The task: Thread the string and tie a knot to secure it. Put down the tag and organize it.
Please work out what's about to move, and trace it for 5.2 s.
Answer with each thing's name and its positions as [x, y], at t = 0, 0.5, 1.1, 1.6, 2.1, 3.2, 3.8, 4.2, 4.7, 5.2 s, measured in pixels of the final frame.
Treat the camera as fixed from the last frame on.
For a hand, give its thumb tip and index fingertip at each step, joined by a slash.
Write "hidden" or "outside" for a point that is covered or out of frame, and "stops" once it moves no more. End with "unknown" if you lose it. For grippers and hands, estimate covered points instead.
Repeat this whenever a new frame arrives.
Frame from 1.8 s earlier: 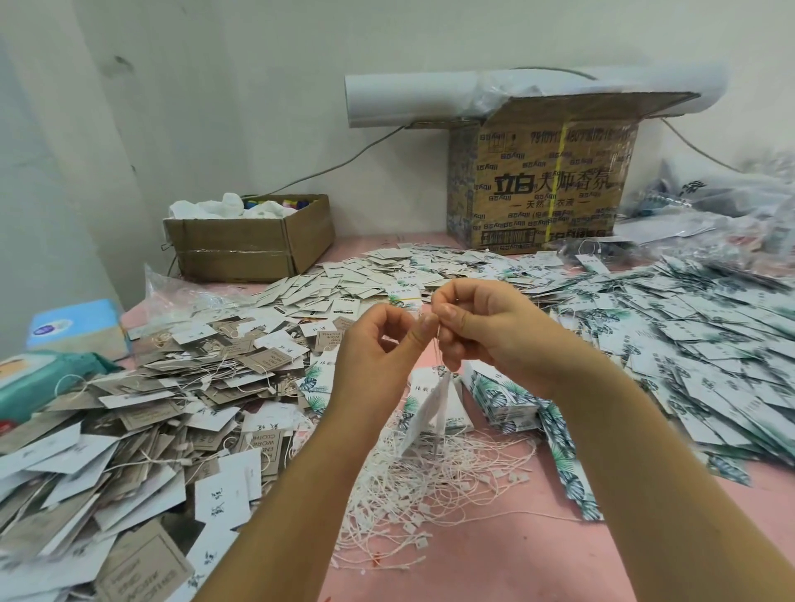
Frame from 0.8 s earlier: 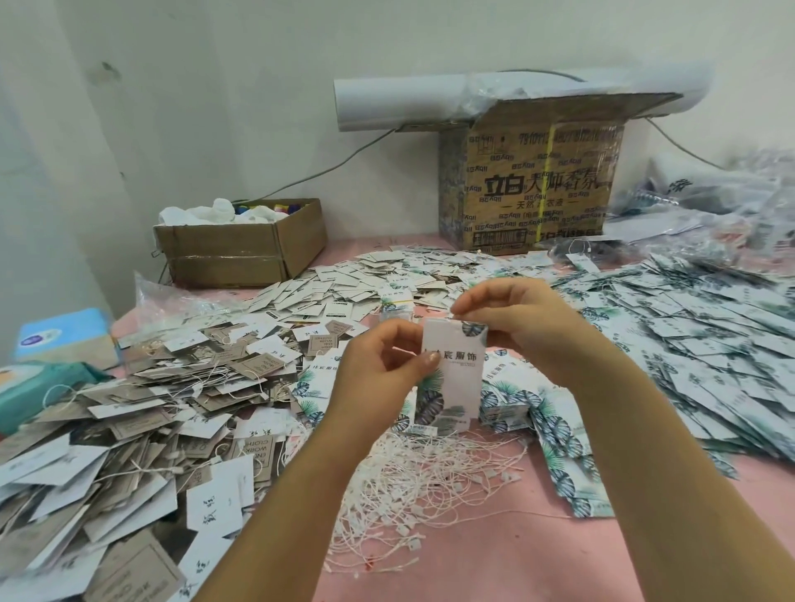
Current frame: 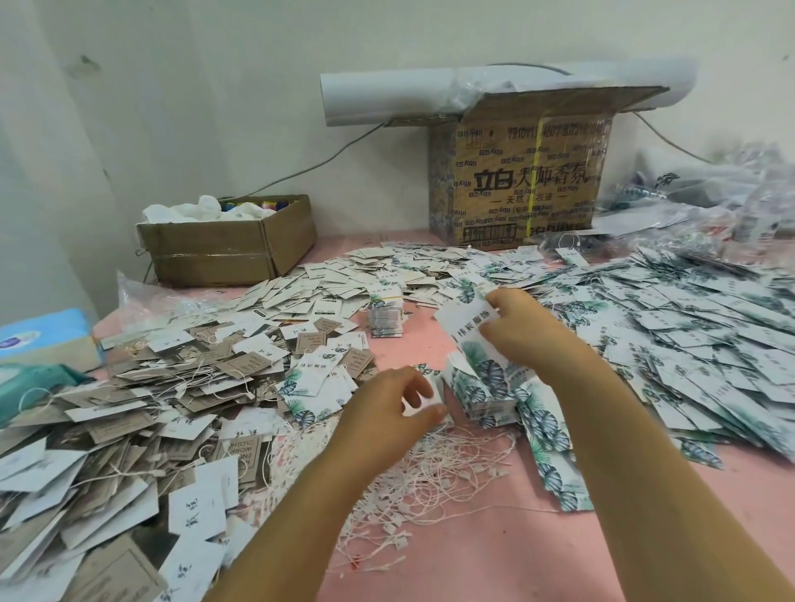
leaf-print tag set with string: [482, 341] [551, 382] [557, 395] [560, 398] [545, 420] stops
white tag string: hidden hidden [450, 403] [452, 407] [450, 403] [433, 370] [433, 364] [445, 356] [477, 340] hidden
left hand: [449, 399]/[437, 391] [440, 418]/[441, 419] [448, 399]/[451, 407] [457, 402]/[453, 412] [452, 400]/[451, 406] [441, 359]/[437, 375] [421, 363]/[437, 360] [430, 378]/[451, 380] [450, 427]/[466, 433] [409, 399]/[376, 387]
right hand: [489, 321]/[473, 322] [552, 341]/[550, 341] [556, 354]/[553, 351] [553, 354]/[556, 349] [490, 382]/[464, 359] [427, 372]/[439, 380] [431, 382]/[425, 364] [439, 343]/[451, 350] [501, 291]/[488, 280] [468, 382]/[508, 368]

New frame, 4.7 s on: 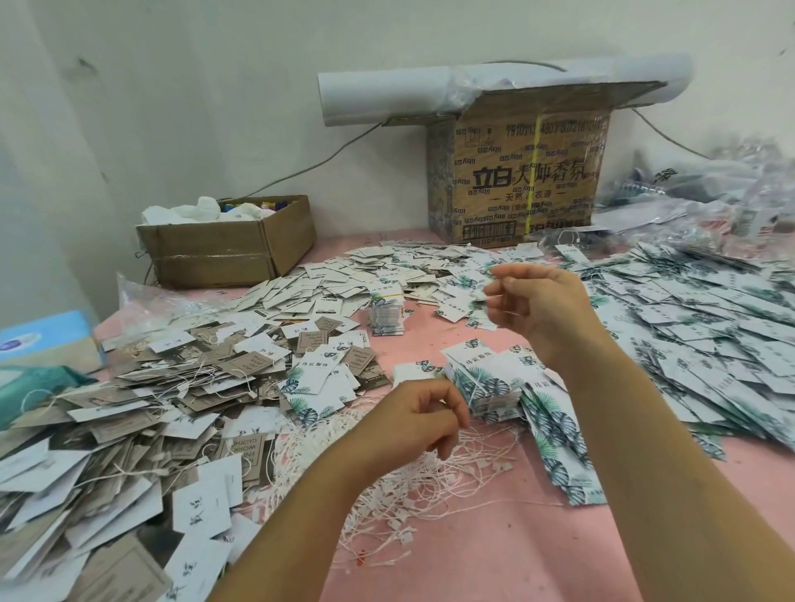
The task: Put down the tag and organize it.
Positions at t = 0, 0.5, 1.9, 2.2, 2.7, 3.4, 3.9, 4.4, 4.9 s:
translucent leaf-print tag: [475, 362] [471, 361] [476, 350] [478, 348] [475, 348] [424, 364] [413, 369] [422, 372] [422, 376]
white printed card tag: [416, 374] [416, 374] [407, 404] [410, 407] [408, 394] [396, 340] [408, 369] [413, 377] [411, 384]
white tag string: [478, 335] hidden hidden hidden hidden hidden hidden [417, 324] [420, 320]
left hand: [453, 423]/[469, 428] [411, 395]/[378, 384] [379, 394]/[386, 388] [408, 401]/[389, 408] [395, 389]/[391, 402] [418, 366]/[416, 368] [394, 340]/[411, 346] [401, 336]/[417, 333] [407, 336]/[423, 323]
right hand: [502, 286]/[489, 275] [470, 378]/[510, 363] [481, 340]/[510, 351] [481, 342]/[508, 353] [476, 339]/[504, 355] [433, 360]/[458, 380] [471, 313]/[435, 299] [414, 319]/[417, 325] [423, 316]/[418, 322]

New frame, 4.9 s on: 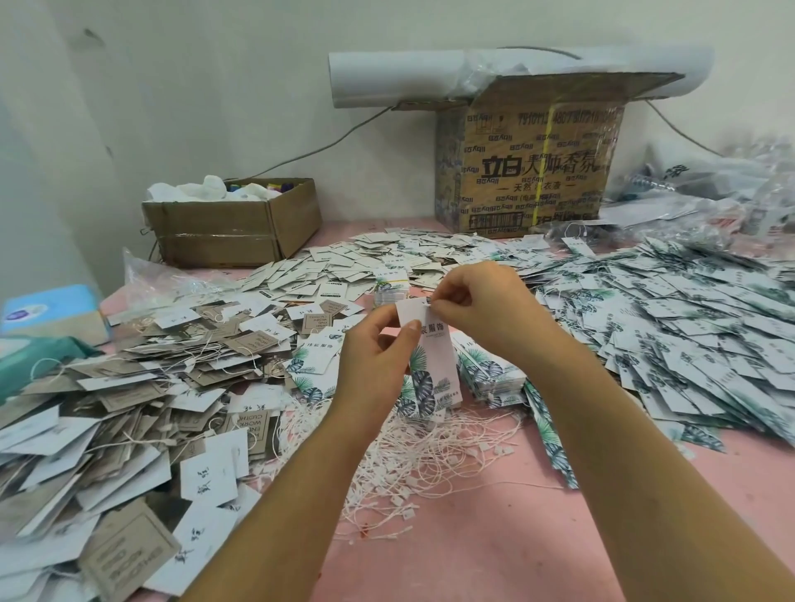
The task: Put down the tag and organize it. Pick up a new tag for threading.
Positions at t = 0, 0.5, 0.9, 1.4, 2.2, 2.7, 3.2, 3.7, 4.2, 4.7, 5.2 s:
translucent leaf-print tag: [431, 355] [428, 361] [423, 362] [427, 348] [390, 354] [400, 374] [399, 375] [396, 375] [393, 375] stops
white printed card tag: [429, 355] [426, 361] [420, 362] [426, 348] [390, 354] [400, 374] [399, 375] [396, 375] [393, 375] stops
white tag string: [429, 303] [428, 311] [428, 308] [417, 310] [424, 303] [416, 294] [413, 296] [412, 298] [410, 298] [410, 303] [417, 310]
left hand: [415, 318]/[432, 305] [420, 320]/[434, 303] [418, 322]/[436, 310] [412, 316]/[418, 315] [359, 311]/[361, 309] [411, 305]/[408, 289] [415, 305]/[407, 290] [420, 302]/[413, 287] [420, 306]/[409, 306] [427, 302]/[391, 305] [422, 330]/[400, 310]
right hand: [432, 298]/[427, 304] [436, 304]/[427, 315] [436, 303]/[430, 319] [418, 308]/[417, 318] [491, 296]/[479, 299] [417, 292]/[423, 297] [411, 297]/[416, 305] [408, 299]/[414, 304] [413, 301]/[404, 295] [412, 309]/[406, 310] [423, 295]/[419, 315]

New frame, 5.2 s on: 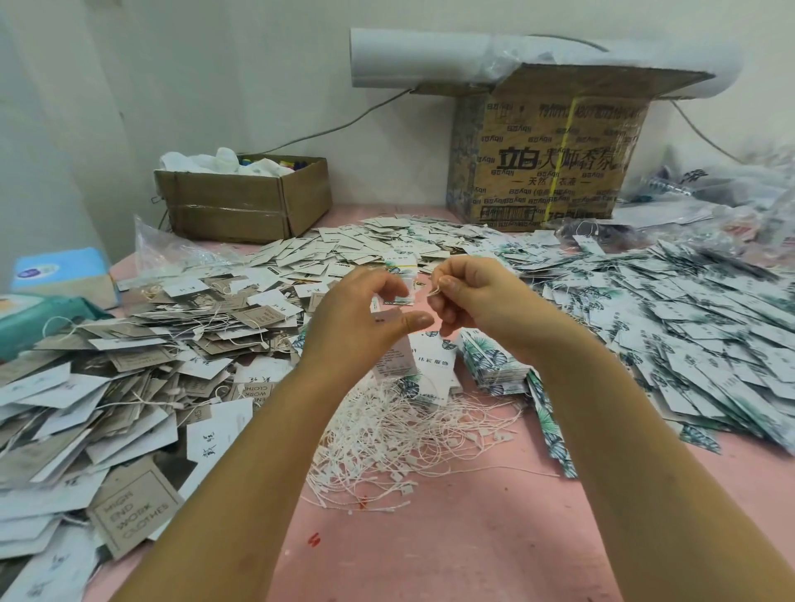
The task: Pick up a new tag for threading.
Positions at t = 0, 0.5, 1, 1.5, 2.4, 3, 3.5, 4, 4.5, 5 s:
translucent leaf-print tag: [396, 354] [412, 326] [401, 302] [517, 288] hidden hidden hidden hidden hidden hidden
white printed card tag: [396, 354] [411, 323] [401, 302] [517, 288] hidden hidden hidden hidden hidden hidden
translucent leaf-print tag: hidden hidden hidden [484, 341] [484, 341] [484, 341] [484, 341] [481, 339] [494, 319] [444, 308]
white printed card tag: [432, 365] [432, 365] [432, 365] [432, 365] [432, 365] [432, 365] [432, 365] [432, 365] [432, 360] [439, 322]
white tag string: [429, 293] [420, 274] hidden hidden hidden hidden hidden hidden hidden hidden
white tag string: hidden hidden hidden hidden [417, 363] [450, 327] [478, 320] hidden hidden hidden
left hand: [432, 313]/[411, 292] [386, 303]/[387, 304] [383, 277]/[378, 291] [415, 370]/[394, 371] [419, 338]/[422, 353] [428, 339]/[429, 352] [460, 388]/[446, 404] [431, 368]/[393, 382] [415, 351]/[398, 374] [417, 319]/[416, 338]
right hand: [435, 279]/[431, 297] [443, 276]/[437, 285] [401, 325]/[404, 323] [534, 303]/[546, 309] [434, 361]/[418, 337] [465, 310]/[473, 327] [506, 275]/[493, 272] [481, 352]/[528, 347] [504, 314]/[528, 326] [454, 314]/[475, 334]

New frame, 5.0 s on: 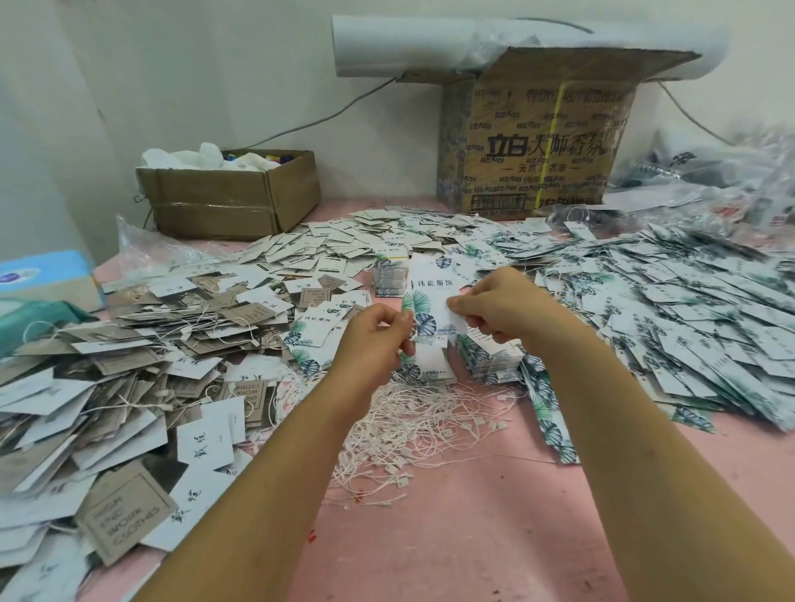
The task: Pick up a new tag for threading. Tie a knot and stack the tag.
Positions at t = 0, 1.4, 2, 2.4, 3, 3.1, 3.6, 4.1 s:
translucent leaf-print tag: [435, 298] [426, 332] [426, 331] [434, 327] [390, 338] [388, 338] [430, 361] [432, 362]
white printed card tag: [425, 310] [423, 334] [420, 333] [429, 330] [390, 339] [388, 339] [429, 360] [433, 361]
white tag string: hidden [425, 281] [416, 272] [407, 274] [433, 283] [434, 282] [450, 298] [437, 294]
left hand: [408, 310]/[408, 329] [407, 293]/[413, 279] [410, 281]/[419, 272] [413, 287]/[411, 282] [370, 289]/[368, 283] [374, 285]/[371, 278] [421, 318]/[424, 301] [427, 308]/[429, 302]
right hand: [446, 304]/[467, 324] [429, 275]/[427, 282] [418, 268]/[419, 277] [404, 279]/[403, 277] [486, 273]/[487, 282] [488, 272]/[485, 281] [490, 285]/[477, 280] [445, 281]/[448, 285]

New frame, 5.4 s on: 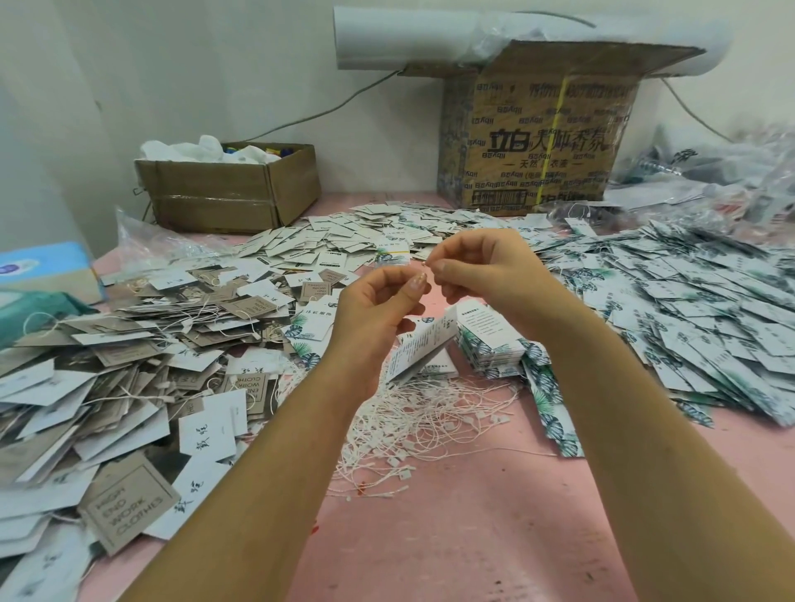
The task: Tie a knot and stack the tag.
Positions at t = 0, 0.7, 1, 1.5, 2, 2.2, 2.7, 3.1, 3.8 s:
translucent leaf-print tag: [422, 348] [423, 348] [424, 350] [424, 352] [417, 358] [415, 354] [395, 311] [436, 271] [555, 352]
white printed card tag: [420, 345] [422, 345] [423, 346] [423, 348] [415, 355] [413, 352] [395, 311] [436, 271] [555, 352]
white tag string: [427, 273] [427, 284] [426, 284] [427, 292] [417, 290] [414, 283] [374, 257] hidden hidden
left hand: [424, 279]/[427, 276] [424, 282]/[427, 280] [425, 285]/[429, 281] [427, 288]/[425, 285] [419, 269]/[423, 274] [408, 260]/[418, 266] [360, 247]/[373, 258] [411, 296]/[429, 307] [439, 370]/[436, 366]
right hand: [432, 271]/[426, 268] [427, 278]/[418, 276] [427, 281]/[418, 276] [425, 292]/[423, 286] [415, 275]/[411, 268] [431, 277]/[405, 246] [402, 300]/[395, 290] [441, 252]/[434, 237] [553, 309]/[554, 311]

